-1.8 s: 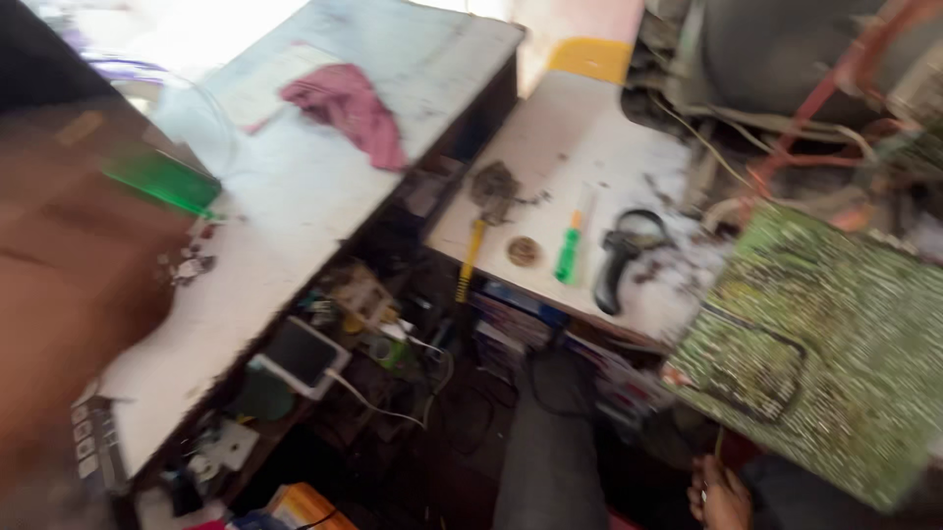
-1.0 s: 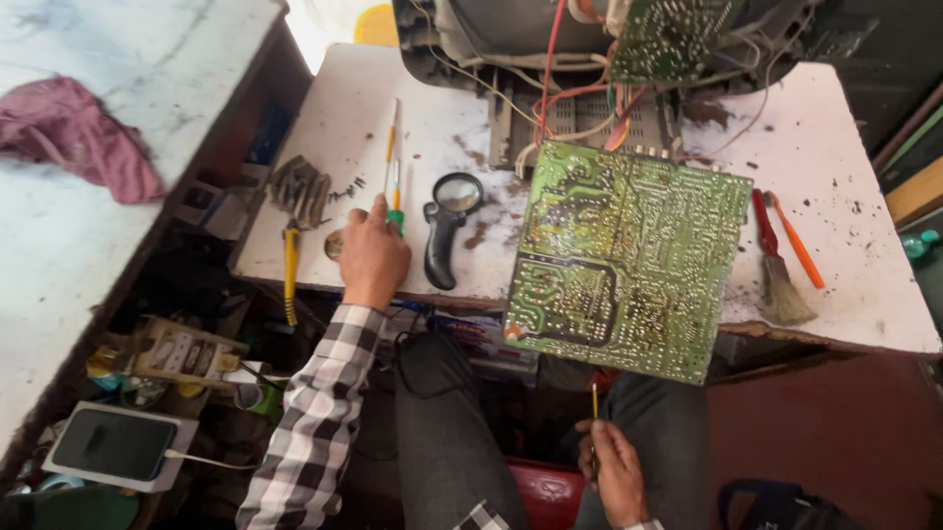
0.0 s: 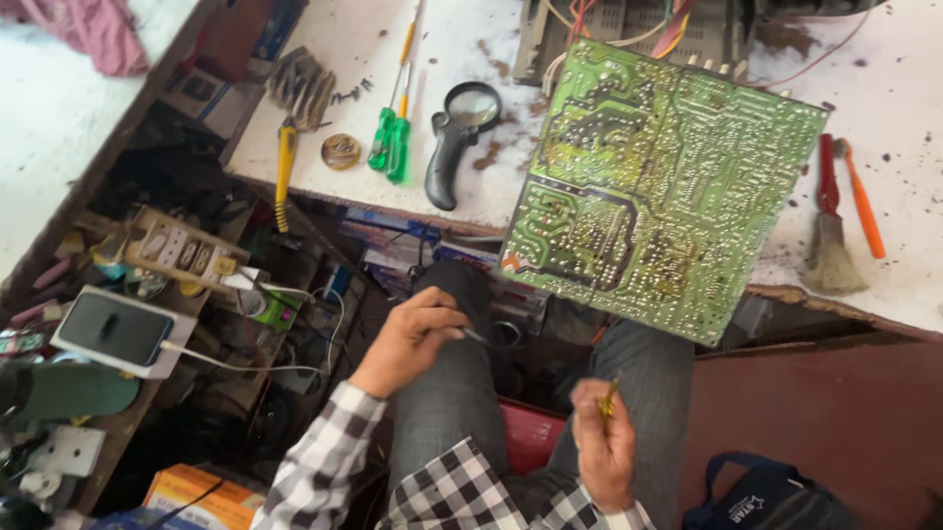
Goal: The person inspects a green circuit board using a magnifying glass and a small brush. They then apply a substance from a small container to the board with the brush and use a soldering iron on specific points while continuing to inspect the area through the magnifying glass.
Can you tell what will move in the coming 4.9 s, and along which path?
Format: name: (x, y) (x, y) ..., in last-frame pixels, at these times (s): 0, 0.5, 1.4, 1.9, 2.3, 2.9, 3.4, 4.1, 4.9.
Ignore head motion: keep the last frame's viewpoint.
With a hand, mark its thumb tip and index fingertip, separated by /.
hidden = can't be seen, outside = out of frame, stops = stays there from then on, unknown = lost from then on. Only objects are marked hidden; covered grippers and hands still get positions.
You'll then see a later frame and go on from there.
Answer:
black magnifying glass: (455, 137) (455, 137) (455, 137) (455, 137) (455, 137) (455, 137) (460, 167) (526, 259) (552, 275)
small yellow screwdriver: (607, 403) (526, 400) (641, 340) (624, 321) (633, 303) (619, 299) stops
thin black cable: (460, 330) (386, 405) (475, 379) (456, 392) (450, 375) (438, 340) stops
left hand: (454, 334)/(462, 324) (333, 420)/(334, 406) (484, 390)/(484, 373) (509, 435)/(500, 422) (500, 350)/(490, 353) (464, 185)/(437, 172) (465, 197)/(461, 205) (532, 289)/(522, 285) (559, 307)/(550, 295)
right hand: (582, 402)/(573, 399) (511, 406)/(498, 400) (645, 354)/(637, 329) (628, 334)/(629, 311) (633, 313)/(639, 292) (623, 311)/(627, 292) (628, 301)/(633, 282) (623, 294)/(629, 274) (614, 291)/(627, 275)

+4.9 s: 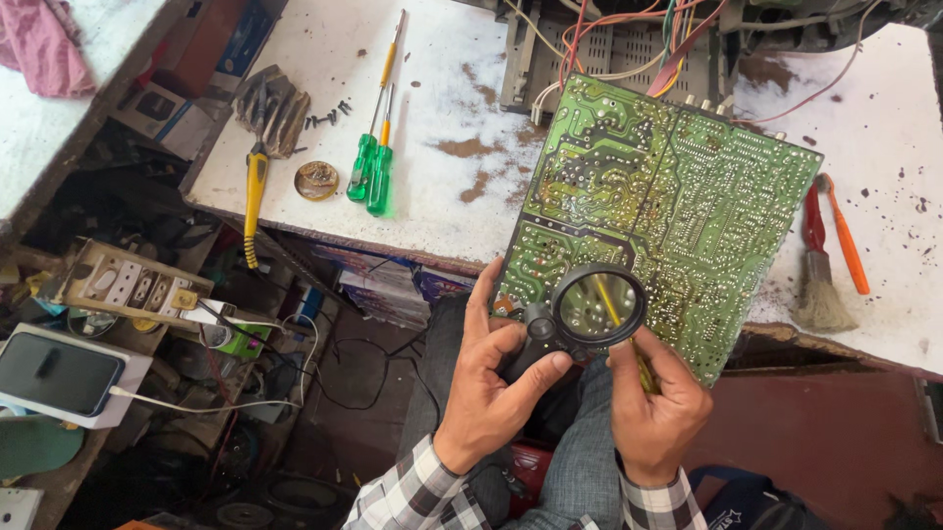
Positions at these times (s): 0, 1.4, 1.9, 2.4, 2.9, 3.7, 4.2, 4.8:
right hand: (620, 337)/(632, 318) (608, 330)/(615, 314) (610, 334)/(612, 317) (624, 331)/(622, 313) (605, 335)/(610, 316) (624, 333)/(622, 316) (624, 331)/(621, 314) (625, 335)/(629, 312)

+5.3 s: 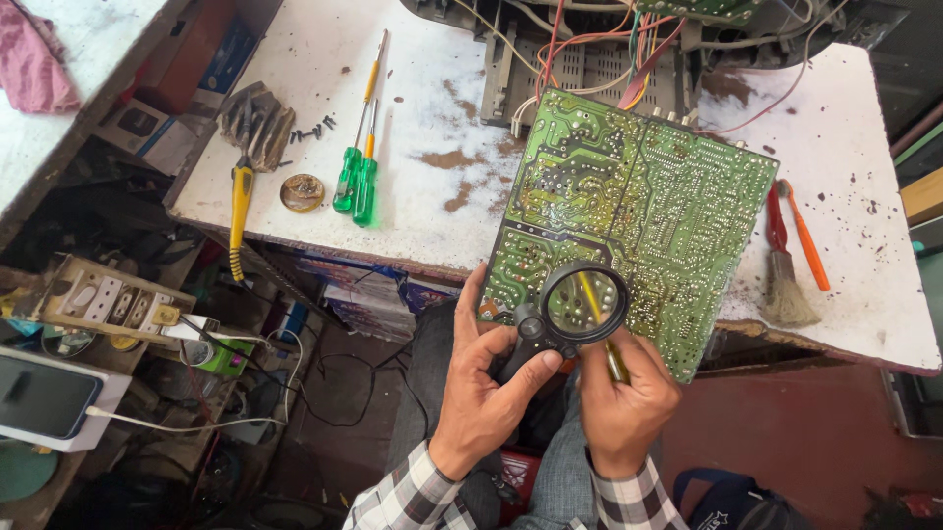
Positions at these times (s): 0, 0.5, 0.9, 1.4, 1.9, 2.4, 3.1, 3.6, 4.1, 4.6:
black magnifying glass: (544, 328) (544, 329) (545, 328) (543, 329) (543, 331) (603, 366) (637, 363) stops
small yellow screwdriver: (604, 333) (602, 336) (599, 332) (595, 339) (612, 343) (697, 362) (714, 388) (721, 373) (721, 366) (730, 364)
left hand: (553, 361)/(545, 343) (552, 360)/(542, 346) (551, 358)/(540, 343) (549, 358)/(539, 342) (548, 360)/(540, 346) (611, 399)/(594, 379) (645, 397)/(640, 377) stops
right hand: (590, 330)/(599, 316) (595, 334)/(600, 317) (597, 335)/(591, 321) (587, 333)/(598, 318) (602, 339)/(616, 327) (704, 376)/(699, 357) (706, 393)/(712, 372) (702, 362)/(716, 345) (696, 357)/(706, 337) (708, 350)/(713, 333)

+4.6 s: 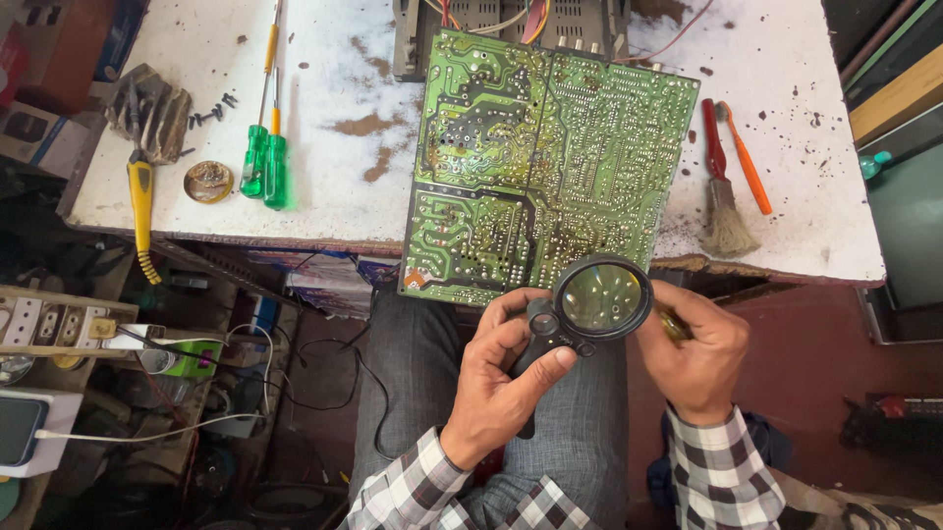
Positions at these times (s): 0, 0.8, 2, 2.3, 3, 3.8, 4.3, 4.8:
black magnifying glass: (561, 324) (560, 322) (556, 323) (557, 324) (555, 327) (348, 226) (356, 217) (356, 217)
small yellow screwdriver: (659, 311) (664, 298) (656, 302) (639, 308) (651, 304) (572, 307) (595, 312) (609, 362)
small round flux tin: (208, 183) (208, 183) (208, 183) (208, 183) (208, 183) (208, 183) (204, 180) (491, 328)
left hand: (568, 359)/(566, 334) (565, 358)/(566, 332) (563, 357)/(565, 333) (564, 358)/(565, 334) (560, 360)/(560, 337) (325, 208)/(289, 216) (226, 192)/(180, 159) (515, 357)/(493, 295)
right hand: (636, 299)/(640, 280) (646, 283)/(636, 277) (631, 296)/(640, 274) (622, 301)/(632, 284) (642, 298)/(638, 286) (577, 319)/(579, 306) (602, 326)/(605, 310) (597, 362)/(608, 340)

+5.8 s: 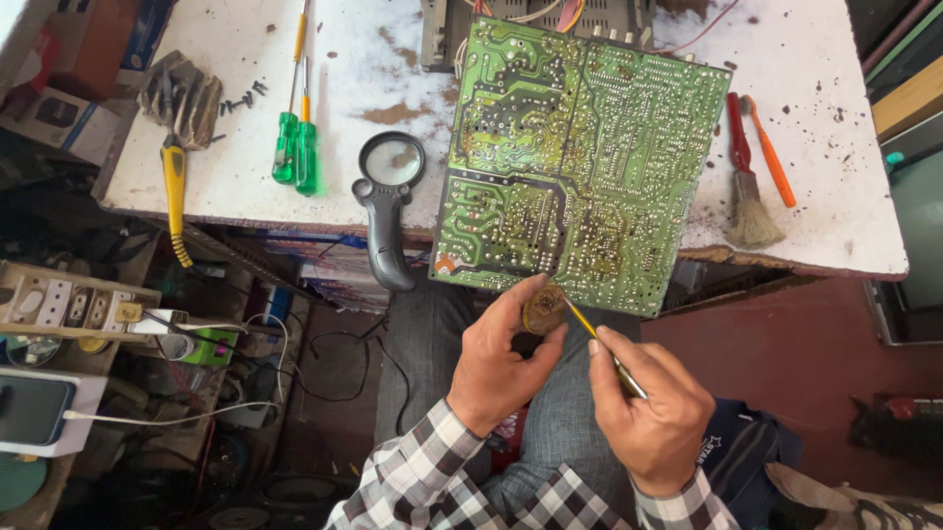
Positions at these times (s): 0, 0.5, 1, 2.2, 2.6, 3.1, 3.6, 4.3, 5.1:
small yellow screwdriver: (604, 347) (590, 353) (639, 323) (637, 299) (650, 298) (669, 296) (655, 292) stops
right hand: (598, 346)/(605, 327) (585, 350)/(592, 334) (645, 327)/(646, 312) (639, 298)/(642, 284) (645, 295)/(652, 279) (665, 292)/(671, 276) (646, 288)/(655, 271) stops

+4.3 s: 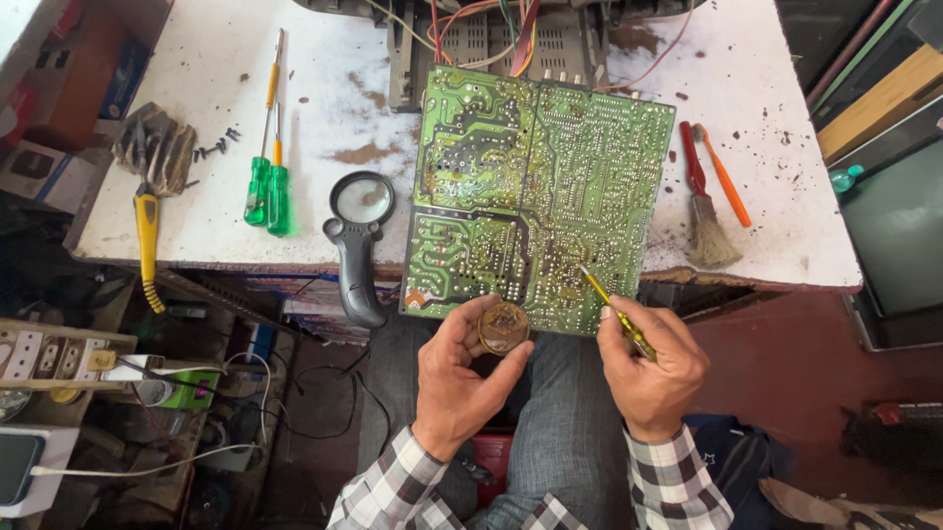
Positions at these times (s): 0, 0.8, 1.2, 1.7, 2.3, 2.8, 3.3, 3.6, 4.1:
small yellow screwdriver: (617, 312) (613, 309) (607, 302) (605, 304) (607, 308) (609, 305) (602, 306) (608, 311) (615, 337)
right hand: (610, 311)/(618, 295) (605, 306)/(614, 290) (599, 303)/(610, 287) (600, 315)/(602, 301) (597, 316)/(601, 300) (601, 308)/(608, 294) (596, 308)/(603, 292) (608, 314)/(613, 299) (614, 345)/(620, 329)

